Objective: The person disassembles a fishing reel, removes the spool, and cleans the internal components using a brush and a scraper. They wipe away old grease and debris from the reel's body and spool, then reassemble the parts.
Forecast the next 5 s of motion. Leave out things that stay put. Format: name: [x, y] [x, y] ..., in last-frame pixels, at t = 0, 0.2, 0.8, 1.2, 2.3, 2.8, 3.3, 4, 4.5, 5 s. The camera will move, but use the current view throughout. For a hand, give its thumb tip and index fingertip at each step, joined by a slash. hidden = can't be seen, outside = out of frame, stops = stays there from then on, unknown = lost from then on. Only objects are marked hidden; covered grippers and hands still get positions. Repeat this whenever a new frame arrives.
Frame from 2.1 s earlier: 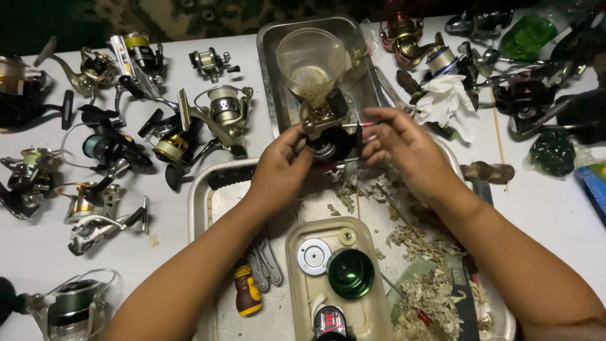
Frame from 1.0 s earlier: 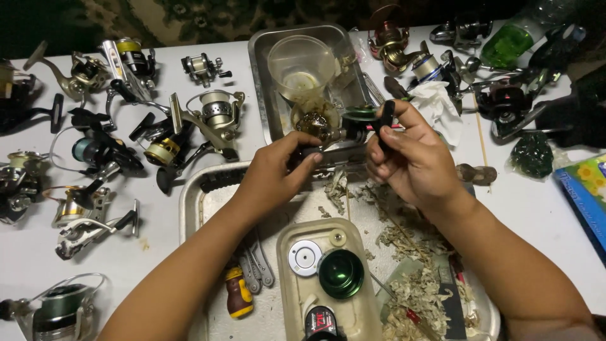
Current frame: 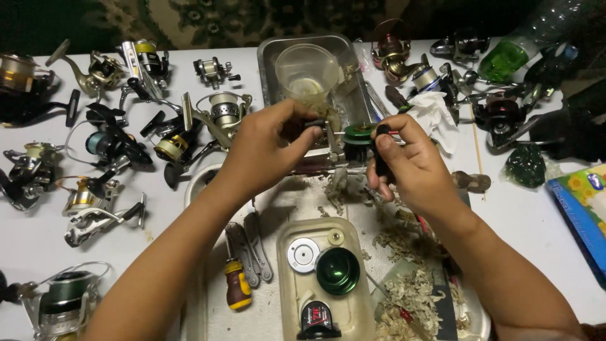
black fishing reel with green disc: [358, 144] [365, 135] [373, 128] [364, 134] [379, 118] [368, 125] [372, 132] [351, 149] [350, 150] [345, 155]
left hand: [316, 133]/[315, 119] [339, 184]/[342, 169] [341, 189]/[340, 173] [336, 145]/[334, 130] [327, 178]/[318, 168] [327, 132]/[313, 125] [338, 158]/[303, 178] [355, 181]/[359, 116] [356, 182]/[357, 117] [354, 183]/[355, 127]
right hand: [382, 136]/[374, 132] [391, 128]/[384, 124] [400, 122]/[392, 117] [389, 129]/[380, 126] [420, 124]/[409, 125] [405, 149]/[391, 146] [415, 153]/[404, 151] [399, 161]/[386, 153] [399, 155]/[380, 132] [360, 165]/[355, 141]

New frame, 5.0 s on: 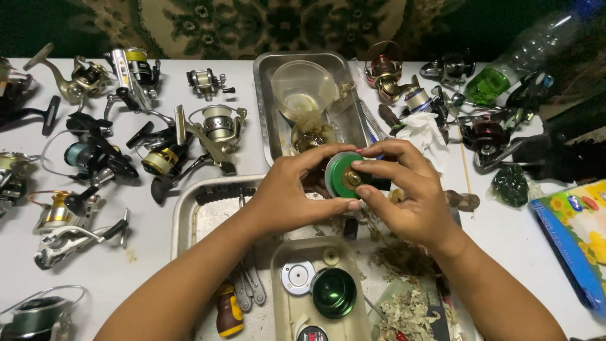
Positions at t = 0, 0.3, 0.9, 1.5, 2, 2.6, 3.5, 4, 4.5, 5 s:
black fishing reel with green disc: [347, 177] [348, 180] [329, 156] [335, 168] [326, 164] [304, 158] [308, 162] [318, 166] [322, 169] [321, 175]
blue-handled pliers: [370, 130] [370, 130] [370, 130] [370, 130] [370, 130] [370, 130] [371, 125] [433, 107] [395, 149] [398, 175]
left hand: [357, 207]/[357, 150] [357, 213]/[359, 152] [330, 165]/[331, 129] [327, 155]/[349, 151] [317, 153]/[334, 140] [297, 141]/[315, 132] [295, 143]/[318, 134] [307, 152]/[324, 141] [305, 152]/[320, 141] [310, 158]/[337, 152]
right hand: [361, 188]/[357, 163] [358, 191]/[361, 175] [379, 162]/[373, 153] [367, 177]/[359, 151] [458, 144]/[503, 82] [430, 151]/[424, 144] [370, 136]/[383, 134] [438, 110]/[435, 106] [397, 158]/[392, 138] [399, 189]/[379, 161]

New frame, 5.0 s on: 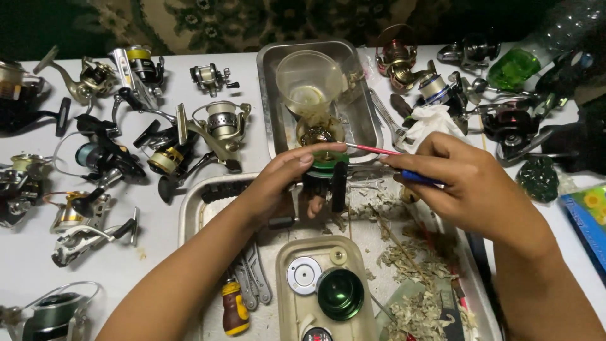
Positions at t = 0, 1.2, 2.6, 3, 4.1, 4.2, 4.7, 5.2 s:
black fishing reel with green disc: [326, 174] [333, 180] [329, 182] [334, 184] [330, 185] [330, 185] [332, 180] [333, 176]
blue-handled pliers: [409, 173] [393, 175] [395, 182] [392, 183] [398, 178] [398, 179] [399, 181] [391, 178]
left hand: [313, 157]/[343, 149] [325, 167]/[350, 156] [320, 170]/[349, 168] [325, 174]/[349, 168] [320, 170]/[351, 170] [320, 171]/[351, 171] [326, 165]/[346, 157] [329, 166]/[345, 154]
right hand: [410, 187]/[389, 157] [410, 198]/[381, 168] [411, 212]/[387, 175] [408, 211]/[382, 179] [405, 196]/[386, 168] [405, 199]/[386, 168] [406, 212]/[386, 172] [407, 206]/[381, 172]

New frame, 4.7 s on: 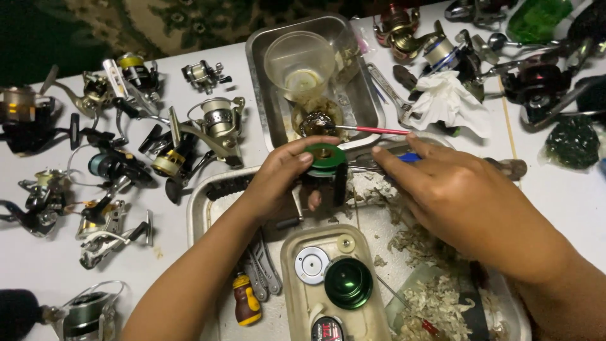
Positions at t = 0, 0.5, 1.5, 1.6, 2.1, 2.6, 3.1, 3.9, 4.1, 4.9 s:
black fishing reel with green disc: [324, 168] [325, 164] [324, 164] [326, 165] [323, 162] [326, 160] [326, 161] [328, 159] [326, 160] [312, 208]
blue-handled pliers: [393, 163] [391, 159] [377, 168] [377, 169] [392, 158] [389, 150] [386, 149] [393, 154] [394, 154] [388, 192]
left hand: [313, 154]/[338, 142] [319, 154]/[336, 139] [318, 153]/[336, 137] [320, 154]/[337, 138] [313, 149]/[333, 137] [316, 151]/[333, 137] [316, 151]/[336, 142] [316, 149]/[336, 136] [313, 150]/[336, 138] [332, 221]/[340, 203]
right hand: [407, 194]/[379, 154] [408, 188]/[377, 155] [391, 181]/[368, 153] [388, 179]/[371, 153] [398, 171]/[392, 148] [406, 175]/[377, 150] [396, 170]/[372, 145] [398, 168]/[379, 147] [398, 168]/[383, 150] [399, 208]/[385, 182]

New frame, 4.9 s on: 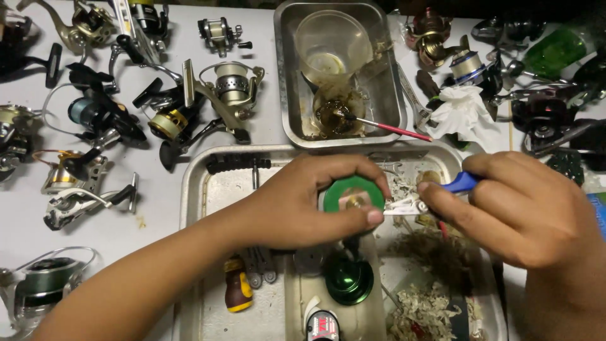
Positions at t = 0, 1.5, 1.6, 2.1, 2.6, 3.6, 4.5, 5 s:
black fishing reel with green disc: [353, 202] [345, 323] [343, 297] [338, 219] [344, 204] [336, 195] [334, 190] [333, 153]
blue-handled pliers: [431, 197] [433, 280] [437, 258] [433, 218] [421, 223] [405, 217] [401, 203] [549, 158]
left hand: [377, 219]/[384, 201] outside/[383, 316] [369, 330]/[383, 294] [345, 243]/[366, 210] [360, 224]/[360, 222] [338, 204]/[356, 199] [342, 205]/[360, 201] [340, 171]/[349, 131]
right hand: [439, 215]/[430, 186] [430, 288]/[413, 274] [441, 275]/[421, 252] [431, 218]/[411, 212] [433, 237]/[405, 209] [406, 230]/[387, 203] [410, 221]/[387, 195] [513, 158]/[519, 129]

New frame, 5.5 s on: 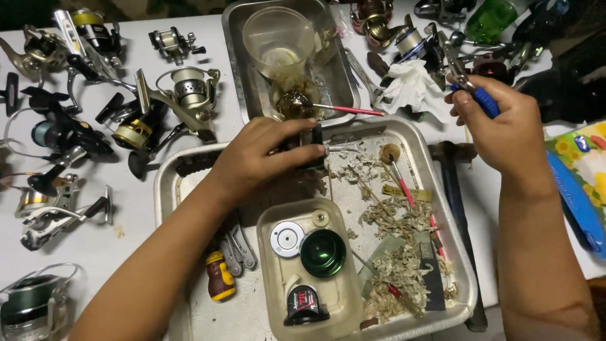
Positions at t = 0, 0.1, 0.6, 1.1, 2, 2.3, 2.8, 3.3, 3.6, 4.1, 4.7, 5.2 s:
black fishing reel with green disc: [303, 149] [303, 149] [285, 134] [293, 148] [294, 148] [293, 148] [292, 147] [290, 146] [291, 147] [289, 145] [294, 154] [296, 156]
blue-handled pliers: [469, 87] [464, 94] [435, 122] stops
flat metal scraper blade: hidden hidden hidden [345, 131] [345, 131] [345, 131] [345, 131] [345, 131] [347, 134] [349, 126] [315, 154] [316, 153]
left hand: [302, 155]/[318, 145] [302, 154]/[322, 149] [293, 156]/[288, 124] [299, 165]/[301, 144] [295, 165]/[307, 154] [296, 163]/[306, 153] [295, 159]/[305, 152] [295, 158]/[306, 152] [295, 158]/[306, 151] [292, 155]/[301, 141] [304, 182]/[307, 152] [306, 184]/[308, 154]
right hand: [458, 93]/[455, 95] [454, 97]/[456, 87] [427, 133]/[431, 110] [369, 133]/[368, 133] [368, 139]/[371, 135] [370, 139]/[373, 136] [372, 136]/[376, 132] [372, 138]/[376, 131] [377, 141]/[375, 129] [380, 131]/[385, 127] [362, 158]/[360, 151] [361, 157]/[357, 152]

